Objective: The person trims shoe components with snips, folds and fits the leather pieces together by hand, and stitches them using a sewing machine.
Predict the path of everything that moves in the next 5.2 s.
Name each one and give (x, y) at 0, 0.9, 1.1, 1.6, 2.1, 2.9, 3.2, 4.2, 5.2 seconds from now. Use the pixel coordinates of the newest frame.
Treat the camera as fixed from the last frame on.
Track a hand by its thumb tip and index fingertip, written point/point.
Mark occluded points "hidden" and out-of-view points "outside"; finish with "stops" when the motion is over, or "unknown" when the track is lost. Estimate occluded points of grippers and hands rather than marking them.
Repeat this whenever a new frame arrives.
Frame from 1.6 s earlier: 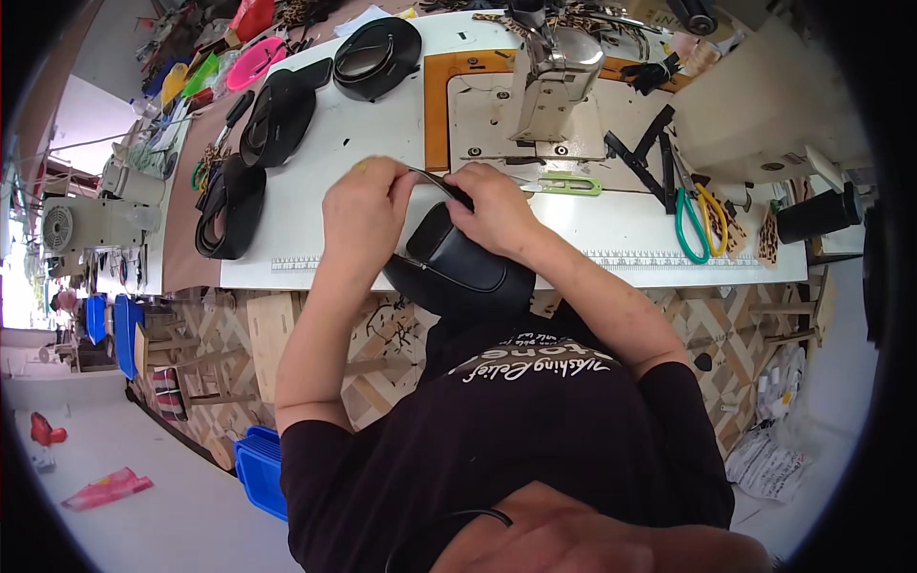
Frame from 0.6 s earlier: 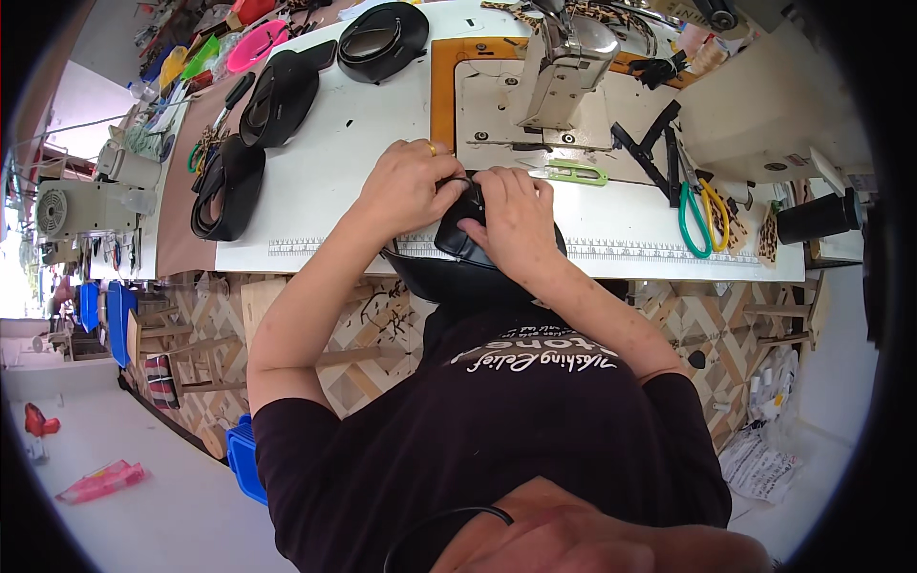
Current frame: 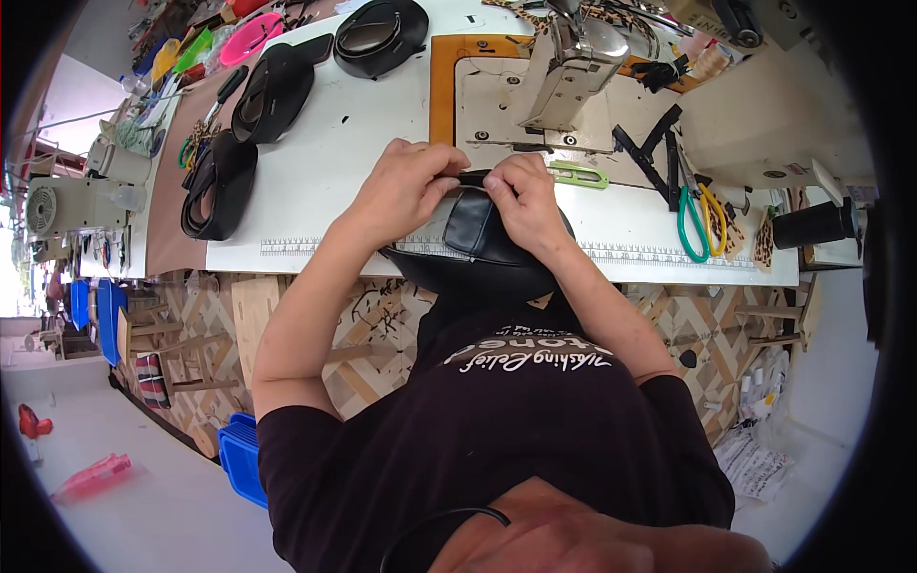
black leather shoe upper: (483, 236) (480, 230) (485, 228) (494, 236) (488, 235) (493, 243) (491, 240) (477, 235) (443, 233)
left hand: (449, 181)/(462, 160) (462, 176)/(463, 162) (471, 177)/(472, 162) (473, 188)/(480, 178) (471, 185)/(472, 176) (459, 175)/(451, 170) (455, 168)/(449, 179) (435, 143)/(437, 141) (410, 150)/(398, 123)
right hand: (487, 179)/(495, 182) (485, 179)/(489, 175) (489, 181)/(494, 172) (493, 170)/(498, 186) (499, 174)/(508, 159) (502, 192)/(503, 184) (500, 190)/(495, 180) (492, 174)/(491, 167) (450, 157)/(453, 150)

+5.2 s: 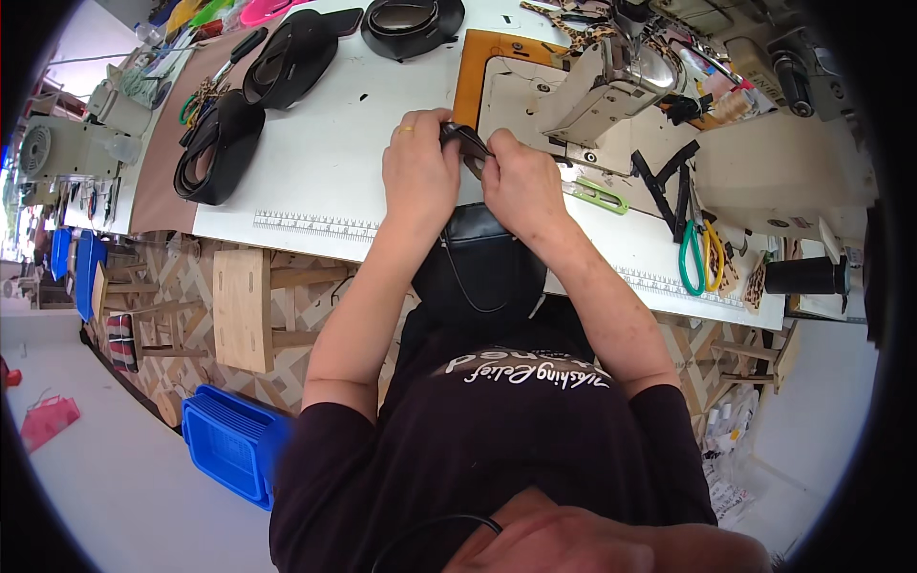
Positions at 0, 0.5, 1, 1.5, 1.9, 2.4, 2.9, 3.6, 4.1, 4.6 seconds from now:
black leather shoe upper: (474, 238) (471, 237) (449, 223) (474, 249) (463, 260) (488, 259) (497, 255) (460, 246) (472, 229) (452, 238)
left hand: (453, 144)/(447, 113) (448, 126)/(447, 144) (427, 114)/(394, 78) (467, 154)/(468, 150) (463, 152)/(472, 160) (475, 192)/(481, 133) (519, 169)/(519, 160) (478, 158)/(451, 119) (488, 178)/(493, 162) (482, 174)/(481, 188)
right hand: (492, 159)/(497, 152) (484, 157)/(484, 148) (480, 139)/(486, 131) (522, 174)/(524, 163) (485, 175)/(484, 166) (537, 173)/(543, 167) (561, 186)/(565, 176) (524, 177)/(525, 169) (553, 193)/(553, 185) (513, 187)/(509, 181)

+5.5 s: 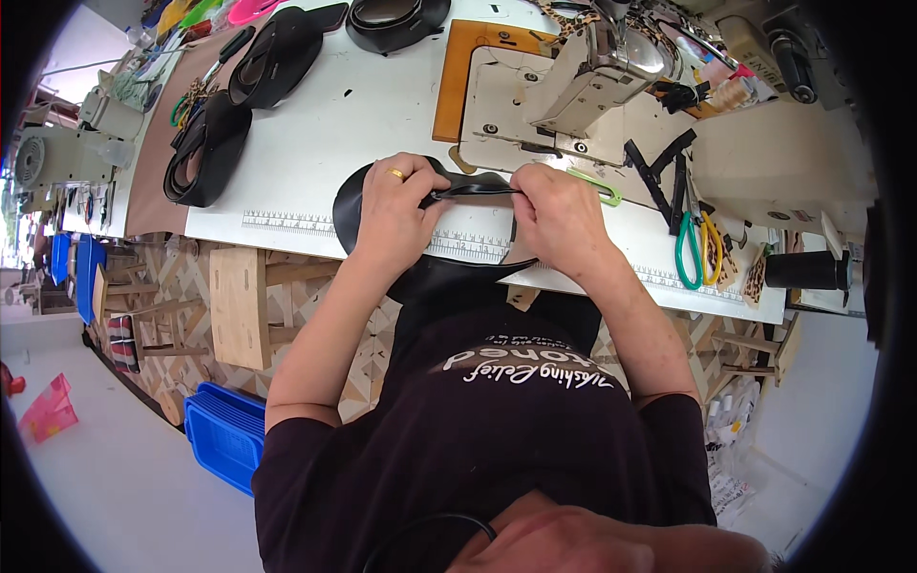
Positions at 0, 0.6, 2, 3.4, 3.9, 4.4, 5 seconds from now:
black leather shoe upper: (430, 229) (420, 238) (380, 222) (394, 226) (401, 232) (515, 131) (537, 116)
left hand: (437, 203)/(439, 184) (439, 186)/(430, 190) (403, 200)/(373, 176) (422, 187)/(421, 174) (427, 181)/(436, 172) (454, 165)/(473, 148) (519, 138)/(553, 145)
right hand: (520, 198)/(519, 190) (498, 207)/(486, 196) (398, 188)/(401, 183) (453, 180)/(455, 177) (468, 151)/(470, 158) (548, 166)/(525, 132) (566, 176)/(555, 137)

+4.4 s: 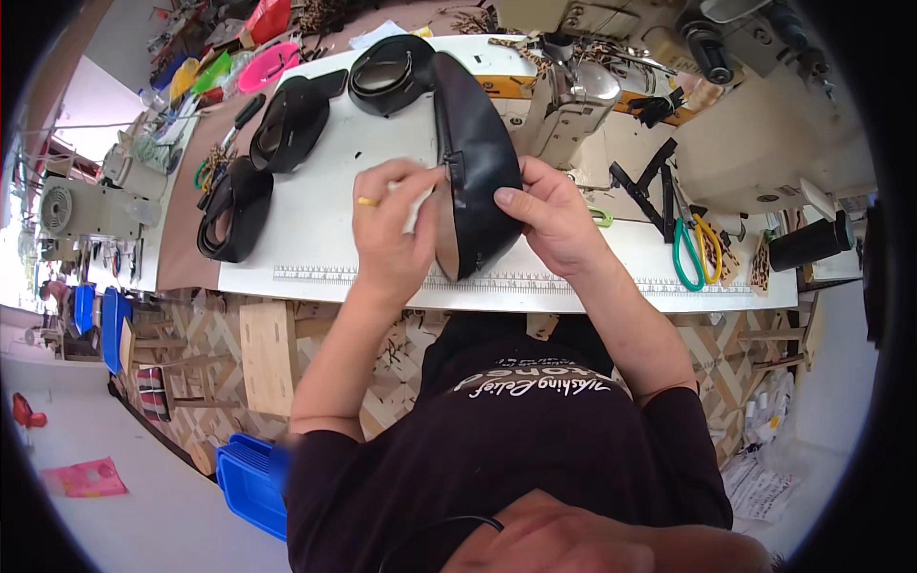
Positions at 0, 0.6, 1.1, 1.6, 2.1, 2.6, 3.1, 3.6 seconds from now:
black leather shoe upper: (473, 172) (496, 157) (537, 108) (620, 68) (623, 68) (622, 69) (617, 67) (613, 67)
left hand: (433, 202)/(443, 189) (483, 177)/(511, 177) (517, 104)/(516, 121) (606, 48)/(599, 50) (603, 40)/(604, 43) (590, 40)/(597, 37) (597, 39)/(595, 28) (586, 38)/(583, 28)
right hand: (500, 193)/(484, 171) (525, 199)/(514, 171) (572, 147)/(576, 112) (674, 82)/(665, 46) (679, 96)/(653, 42) (675, 93)/(653, 42) stops

